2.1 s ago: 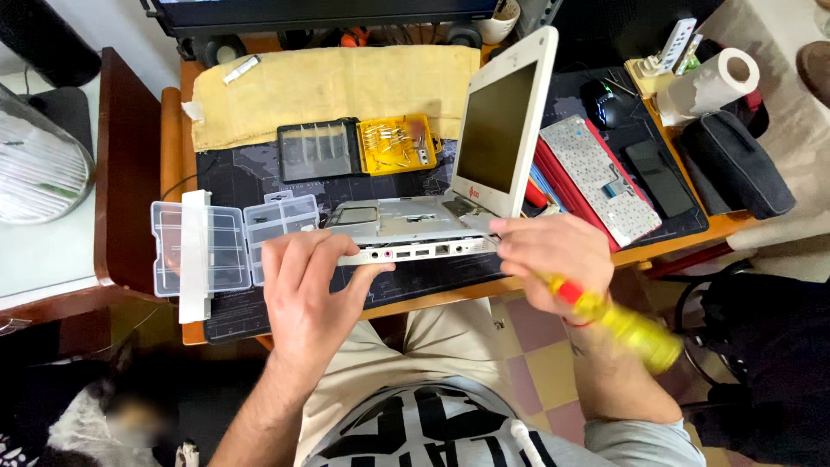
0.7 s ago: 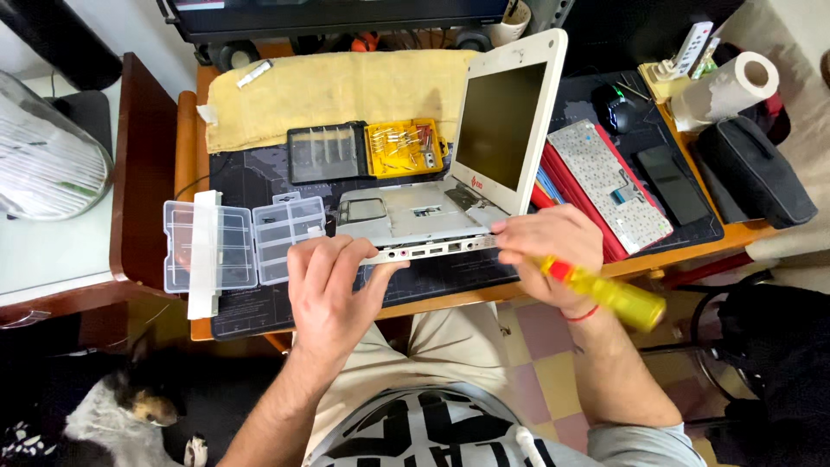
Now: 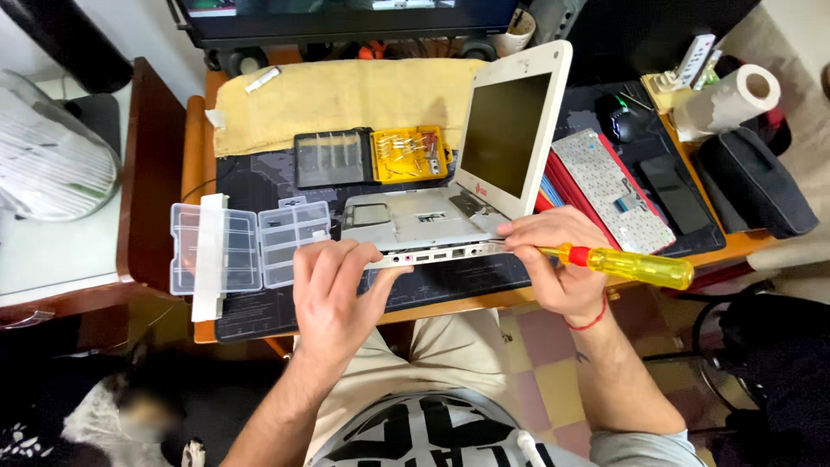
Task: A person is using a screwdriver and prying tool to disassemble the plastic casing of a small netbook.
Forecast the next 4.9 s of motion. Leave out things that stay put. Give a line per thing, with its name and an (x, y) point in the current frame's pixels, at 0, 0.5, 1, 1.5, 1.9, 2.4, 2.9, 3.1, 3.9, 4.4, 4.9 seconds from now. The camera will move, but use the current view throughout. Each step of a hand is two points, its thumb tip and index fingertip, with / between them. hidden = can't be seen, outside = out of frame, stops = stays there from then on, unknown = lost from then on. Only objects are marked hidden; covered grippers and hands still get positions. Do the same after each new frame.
yellow-handled screwdriver with red collar: (581, 257) (587, 256) (542, 317) (573, 297) (593, 270) (567, 246) (533, 272) (516, 304) (509, 325) (481, 341) (567, 296)
right hand: (514, 243)/(506, 243) (525, 240)/(512, 244) (491, 265)/(493, 266) (506, 267)/(504, 260) (522, 253)/(510, 245) (496, 242)/(486, 240) (465, 256)/(468, 256) (461, 268)/(457, 262) (457, 276)/(461, 272) (449, 282)/(445, 281) (496, 271)/(486, 267)

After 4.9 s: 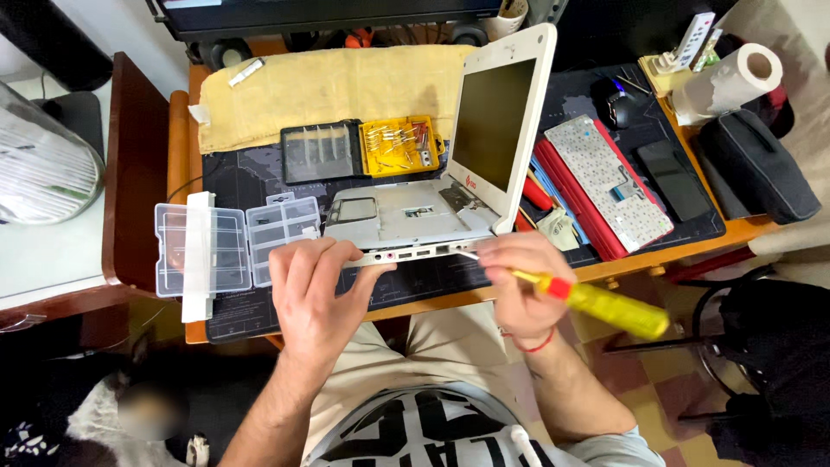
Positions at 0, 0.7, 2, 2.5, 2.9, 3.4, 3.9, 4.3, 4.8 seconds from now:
white netbook: (459, 191) (459, 196) (454, 194) (460, 195) (487, 195) (486, 198) (427, 209) (431, 211) (430, 215)
yellow-handled screwdriver with red collar: (560, 289) (559, 251) (451, 275) (472, 281) (532, 284) (558, 279) (525, 269) (525, 277) (528, 286)
left hand: (384, 256)/(357, 256) (383, 259)/(358, 259) (383, 254)/(362, 251) (382, 266)/(324, 233) (402, 239)/(378, 215) (427, 244)/(412, 235) (424, 242)/(399, 222) (431, 248)/(414, 230) (385, 237)/(362, 207)
right hand: (487, 265)/(477, 261) (485, 248)/(481, 245) (432, 252)/(435, 241) (451, 254)/(457, 241) (514, 252)/(525, 237) (537, 251)/(556, 234) (504, 248)/(521, 231) (499, 255)/(521, 239) (498, 265)/(517, 251)

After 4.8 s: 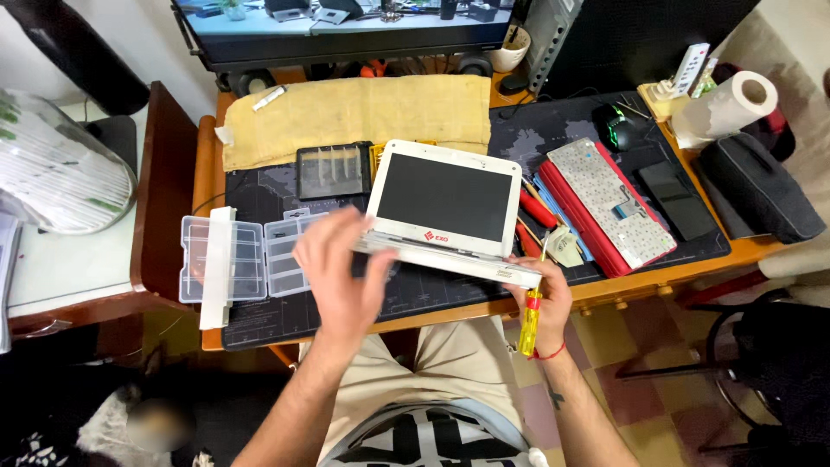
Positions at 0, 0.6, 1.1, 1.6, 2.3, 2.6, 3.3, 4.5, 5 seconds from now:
white netbook: (438, 232) (426, 241) (422, 240) (430, 241) (427, 235) (426, 234) (426, 239) (422, 238) (419, 238)
yellow-handled screwdriver with red collar: (533, 302) (537, 293) (571, 281) (517, 293) (501, 284) (497, 292) (469, 301) stops
left hand: (395, 248)/(374, 221) (375, 268)/(368, 246) (383, 269)/(376, 254) (399, 274)/(425, 266) (424, 275)/(427, 257) (425, 256)/(426, 243) (428, 258)/(395, 261) (423, 253)/(396, 261) (396, 264)/(376, 271)
right hand: (503, 281)/(522, 267) (501, 265)/(519, 256) (537, 255)/(542, 240) (482, 264)/(499, 244) (472, 260)/(480, 247) (465, 264)/(470, 251) (449, 272)/(452, 261) (442, 271)/(452, 258) (441, 274)/(451, 264)

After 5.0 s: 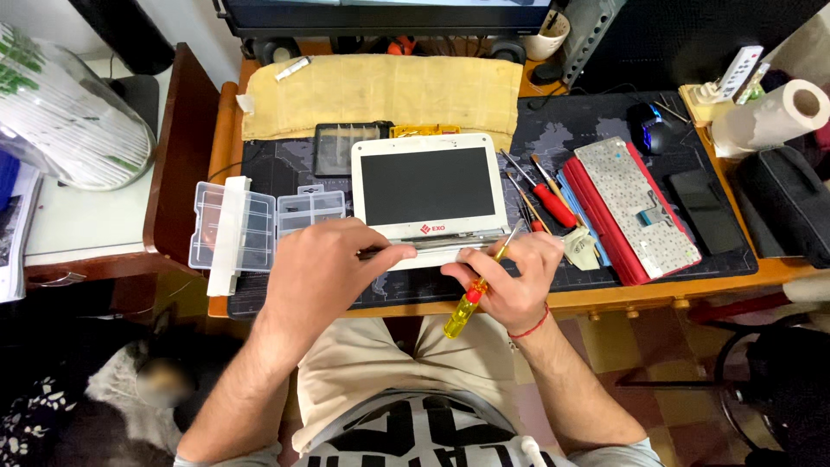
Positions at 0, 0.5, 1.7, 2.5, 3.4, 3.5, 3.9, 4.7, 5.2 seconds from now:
white netbook: (432, 222) (432, 222) (448, 214) stops
yellow-handled screwdriver with red collar: (473, 296) (474, 294) (527, 288) (524, 288) (531, 295) (534, 296) (610, 289) (640, 253) (603, 320)
left hand: (406, 246)/(385, 251) (405, 243)/(382, 247) (482, 238)/(478, 241) (481, 237)/(475, 240) (487, 236)/(461, 241) (486, 236)/(461, 240) (483, 236)/(466, 241) (500, 246)/(478, 241) (503, 248)/(480, 240)
right hand: (451, 262)/(462, 252) (449, 262)/(465, 251) (510, 252)/(525, 244) (504, 253)/(517, 245) (505, 253)/(515, 247) (506, 253)/(514, 246) (562, 258)/(557, 224) (574, 254)/(568, 248) (528, 278)/(541, 274)

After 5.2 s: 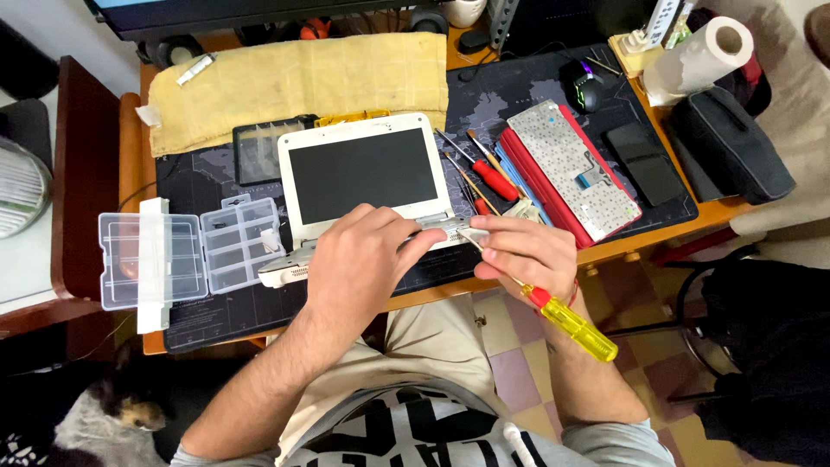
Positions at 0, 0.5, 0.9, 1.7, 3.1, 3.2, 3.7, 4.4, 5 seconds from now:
yellow-handled screwdriver with red collar: (539, 297) (546, 281) (533, 302) (545, 285) (504, 257) (505, 254) (490, 217) (480, 245) (487, 220)
left hand: (435, 237)/(411, 232) (438, 230)/(415, 231) (438, 231)/(415, 228) (418, 258)/(438, 239) (373, 229)/(364, 236) (375, 227)/(363, 234) (379, 230)/(364, 233) stops
right hand: (464, 264)/(474, 259) (472, 260)/(480, 253) (471, 258)/(476, 255) (470, 254)/(475, 240) (429, 253)/(435, 241) (431, 248)/(436, 238) (431, 225)/(438, 225) (422, 245)/(426, 241) (430, 233)/(437, 232)

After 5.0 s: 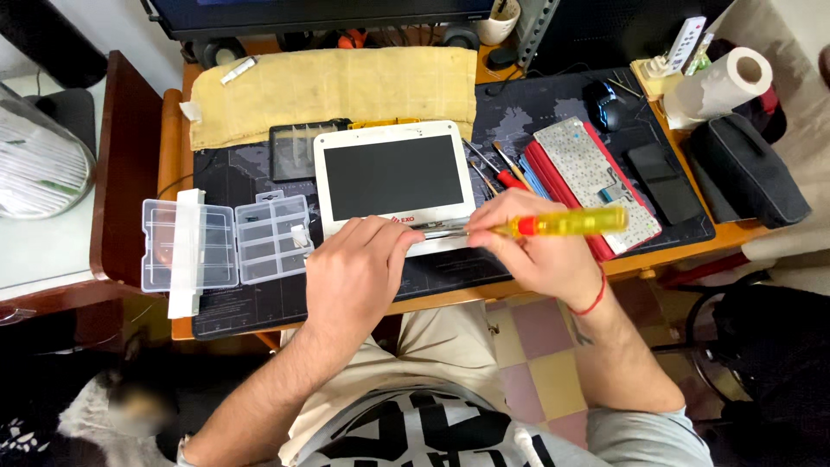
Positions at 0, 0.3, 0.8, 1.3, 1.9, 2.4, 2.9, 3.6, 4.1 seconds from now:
yellow-handled screwdriver with red collar: (527, 226) (525, 206) (508, 262) (509, 289) (571, 197) (555, 282) (560, 253) (522, 170) (495, 151)
right hand: (471, 235)/(477, 236) (475, 222)/(482, 225) (462, 251)/(468, 252) (462, 261)/(461, 253) (507, 210)/(505, 216) (494, 243)/(491, 218) (492, 238)/(498, 239) (485, 208)/(487, 209) (472, 197)/(466, 194)

